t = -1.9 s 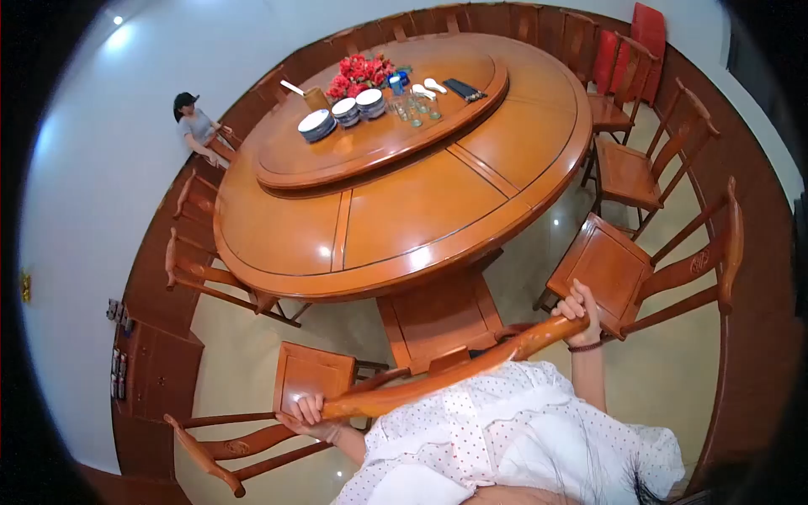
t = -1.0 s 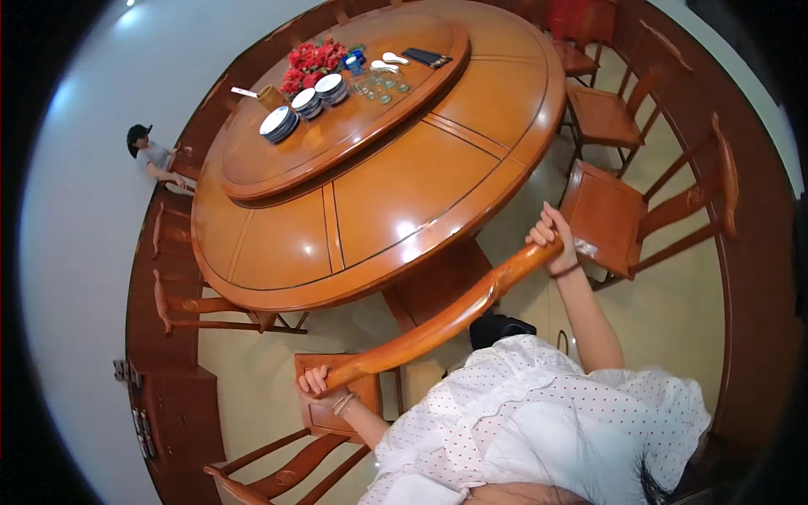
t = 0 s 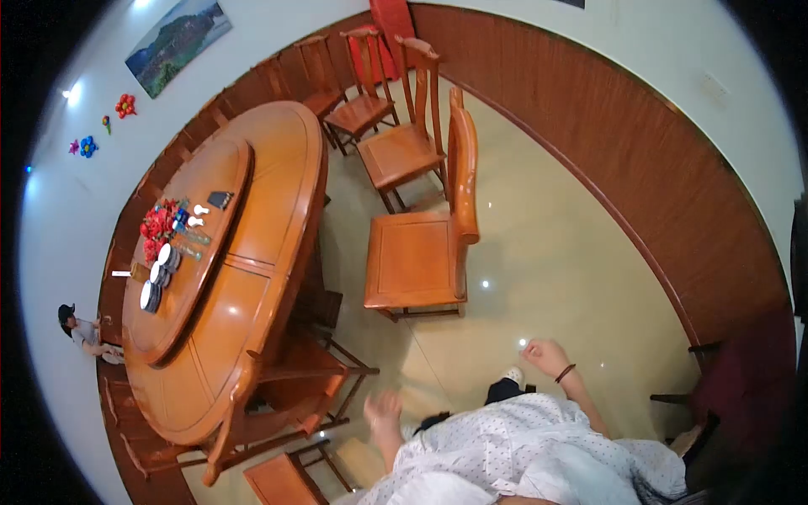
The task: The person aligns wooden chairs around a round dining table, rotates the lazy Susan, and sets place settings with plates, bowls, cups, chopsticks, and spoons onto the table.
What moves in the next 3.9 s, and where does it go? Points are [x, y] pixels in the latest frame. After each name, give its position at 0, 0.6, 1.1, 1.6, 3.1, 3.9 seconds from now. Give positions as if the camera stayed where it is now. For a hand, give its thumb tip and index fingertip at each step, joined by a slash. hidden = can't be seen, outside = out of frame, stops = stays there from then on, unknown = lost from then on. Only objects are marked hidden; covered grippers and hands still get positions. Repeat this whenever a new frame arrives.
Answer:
wooden high-back chair: [436, 252] [436, 252] [446, 234] [442, 244] [371, 258] [370, 264]
left hand: [365, 395]/[379, 391] [416, 218]/[422, 219] [470, 159]/[459, 180] [450, 167]/[455, 190] [313, 184]/[318, 205] [312, 210]/[319, 228]
right hand: [520, 356]/[527, 356] [527, 249]/[530, 250] [486, 102]/[482, 108] [448, 88]/[450, 93] [364, 109]/[369, 111] [346, 119]/[351, 120]

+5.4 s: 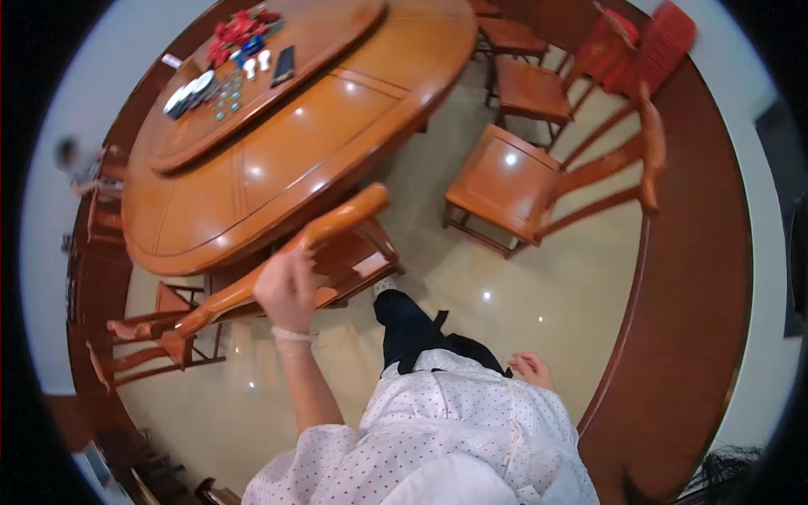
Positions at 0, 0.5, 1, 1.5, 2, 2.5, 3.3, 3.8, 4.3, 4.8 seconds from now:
wooden high-back chair: [326, 265] [323, 295] stops
wooden high-back chair: [537, 187] [537, 187] [543, 179] [552, 189] [564, 189] [549, 182] [472, 148] [448, 145] [441, 141] [435, 142]
left hand: [302, 253]/[303, 259] [600, 204]/[597, 204] [663, 175]/[650, 150] [651, 173]/[639, 155] [652, 168]/[642, 166] [637, 171]/[629, 171] [507, 97]/[496, 96] [474, 87]/[461, 84] [474, 85]/[460, 78] [526, 105]/[512, 90]
right hand: [519, 360]/[515, 356] [623, 327]/[618, 322] [684, 253]/[677, 252] [669, 124]/[660, 123] [642, 74]/[637, 74] [628, 68]/[634, 75] [548, 29]/[554, 34] [524, 18]/[526, 23] [550, 93]/[545, 99] [631, 126]/[627, 131]

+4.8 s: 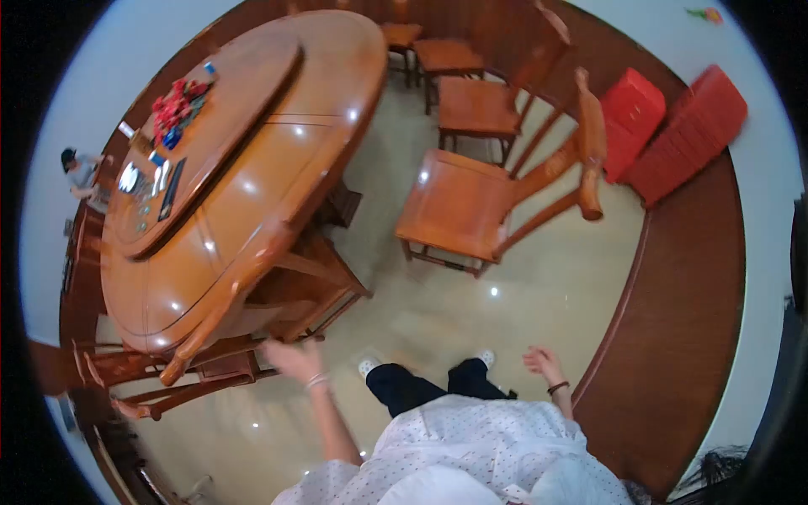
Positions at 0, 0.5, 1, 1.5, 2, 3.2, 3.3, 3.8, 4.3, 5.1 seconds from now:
wooden high-back chair: [492, 205] [492, 205] [500, 200] [499, 197] [483, 190] [483, 183] [479, 181] [452, 174] stops
wooden high-back chair: [499, 104] [499, 104] [499, 104] [499, 104] [499, 104] [499, 104] [499, 104] [499, 104] [499, 104] [539, 127]
left hand: [306, 340]/[265, 339] [536, 220]/[523, 208] [596, 165]/[572, 158] [591, 145]/[577, 149] [572, 132]/[574, 153] [535, 110]/[537, 131] [531, 114]/[534, 135] [612, 82]/[612, 83] [625, 74]/[618, 74] [621, 77]/[615, 75]
right hand: [534, 348]/[528, 349] [595, 266]/[589, 259] [615, 122]/[607, 123] [566, 58]/[561, 59] [560, 55]/[572, 62] [554, 51]/[565, 58] [552, 50]/[561, 57] [628, 118]/[623, 122] [646, 102]/[642, 102] [598, 29]/[590, 29]

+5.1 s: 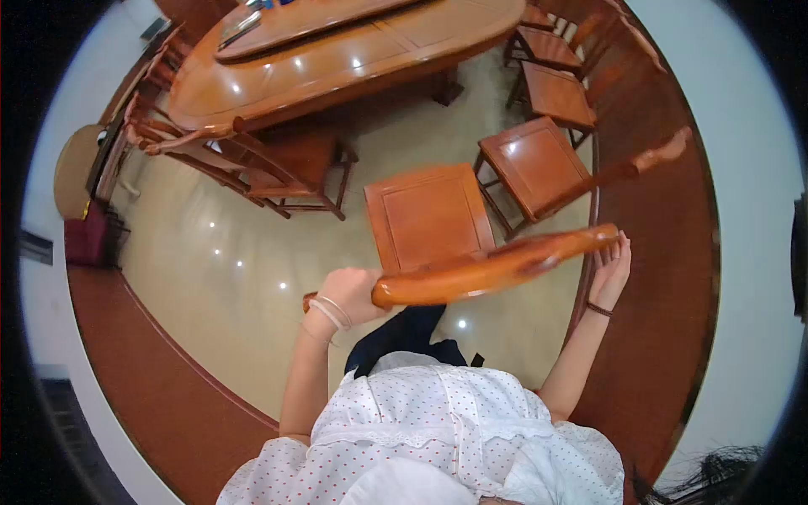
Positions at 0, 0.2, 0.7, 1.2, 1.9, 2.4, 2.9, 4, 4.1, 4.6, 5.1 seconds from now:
wooden high-back chair: [444, 252] [448, 249] [435, 226] [418, 167] [414, 109] [413, 100] [391, 86] [414, 81] [414, 81] [420, 69] [424, 76]
left hand: [385, 303]/[377, 282] [387, 304]/[388, 284] [344, 216]/[349, 204] [335, 159]/[339, 150] [351, 69]/[356, 66] [358, 60]/[361, 56] [360, 52]/[362, 35] [301, 77]/[295, 89] [312, 48]/[298, 65] [321, 56]/[315, 58] [324, 76]/[326, 79]
right hand: [629, 244]/[622, 231] [626, 217]/[609, 203] [602, 145]/[592, 151] [570, 99]/[561, 102] [514, 25]/[507, 27] [512, 19]/[503, 21] [476, 70]/[479, 76] [520, 181]/[519, 175] [521, 129]/[519, 125] [499, 9]/[491, 11] [525, 34]/[526, 42]

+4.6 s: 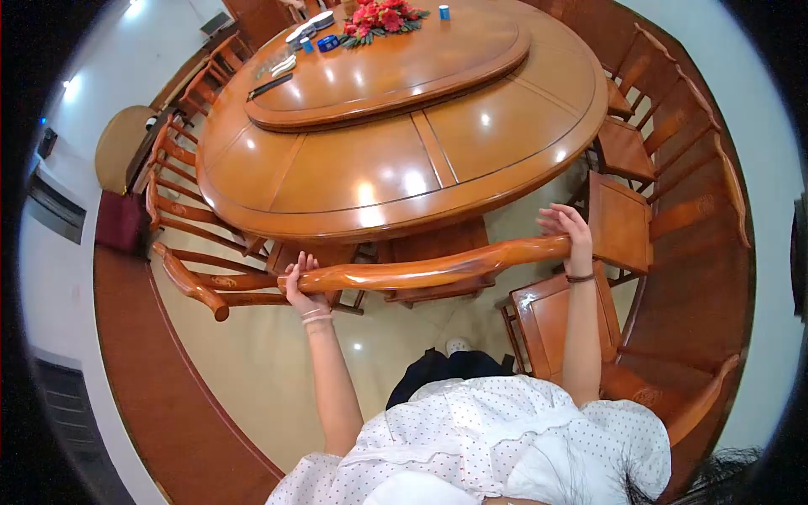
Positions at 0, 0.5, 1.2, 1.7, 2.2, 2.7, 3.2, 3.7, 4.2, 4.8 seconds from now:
wooden high-back chair: [436, 265] [435, 288] [431, 376] [426, 431] [425, 431] [423, 428] [418, 420] [420, 411] [401, 407] [390, 377]
left hand: [294, 267]/[290, 262] [292, 320]/[296, 322] [301, 442]/[297, 434] [299, 489]/[297, 484] [297, 485]/[298, 481] [297, 485]/[298, 482] [298, 486]/[296, 481] [304, 486]/[299, 480] [311, 496]/[311, 475] [192, 367]/[192, 357]
right hand: [569, 215]/[556, 208] [589, 274]/[582, 295] [585, 429]/[572, 445] [563, 494]/outside [559, 492]/[546, 504] [560, 491]/[548, 504] [559, 491]/[548, 504] [564, 493]/[550, 500] [443, 485]/[436, 484] [258, 379]/[269, 370]

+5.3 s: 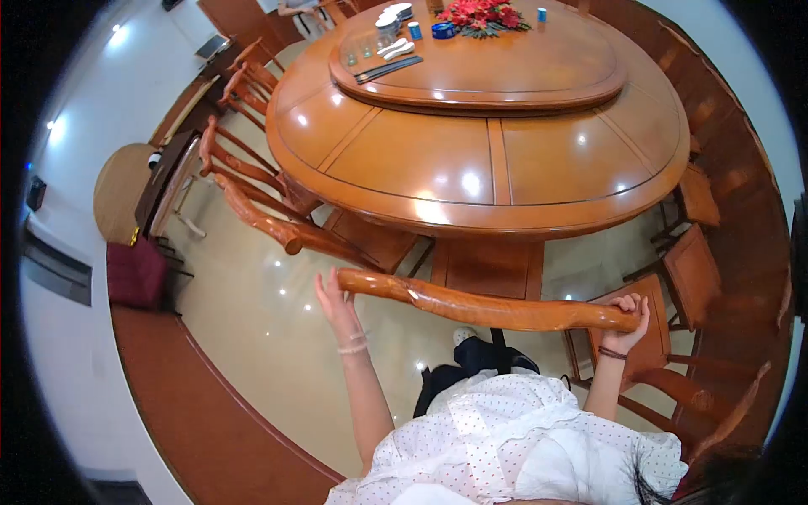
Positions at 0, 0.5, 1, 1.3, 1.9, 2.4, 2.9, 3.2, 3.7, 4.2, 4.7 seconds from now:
wooden high-back chair: [486, 290] [485, 312] [474, 380] [472, 398] [478, 412] [484, 402] [485, 406] [478, 398] [503, 382] stops
left hand: [327, 280]/[319, 272] [309, 294]/[325, 308] [302, 443]/[312, 463] [301, 471]/[309, 490] [330, 488]/[338, 502] [332, 477]/[341, 489] [332, 480]/[342, 486] [335, 479]/[344, 487] [280, 449]/[278, 442] [257, 388]/[264, 382] [215, 277]/[218, 276]
right hand: [649, 299]/[639, 306] [642, 343]/[633, 354] [603, 485]/[591, 493] outside outside [625, 490]/[617, 494] [628, 488]/[616, 492] [632, 486]/[624, 481] [405, 497]/[410, 494] [279, 373]/[287, 361] [302, 220]/[324, 214]

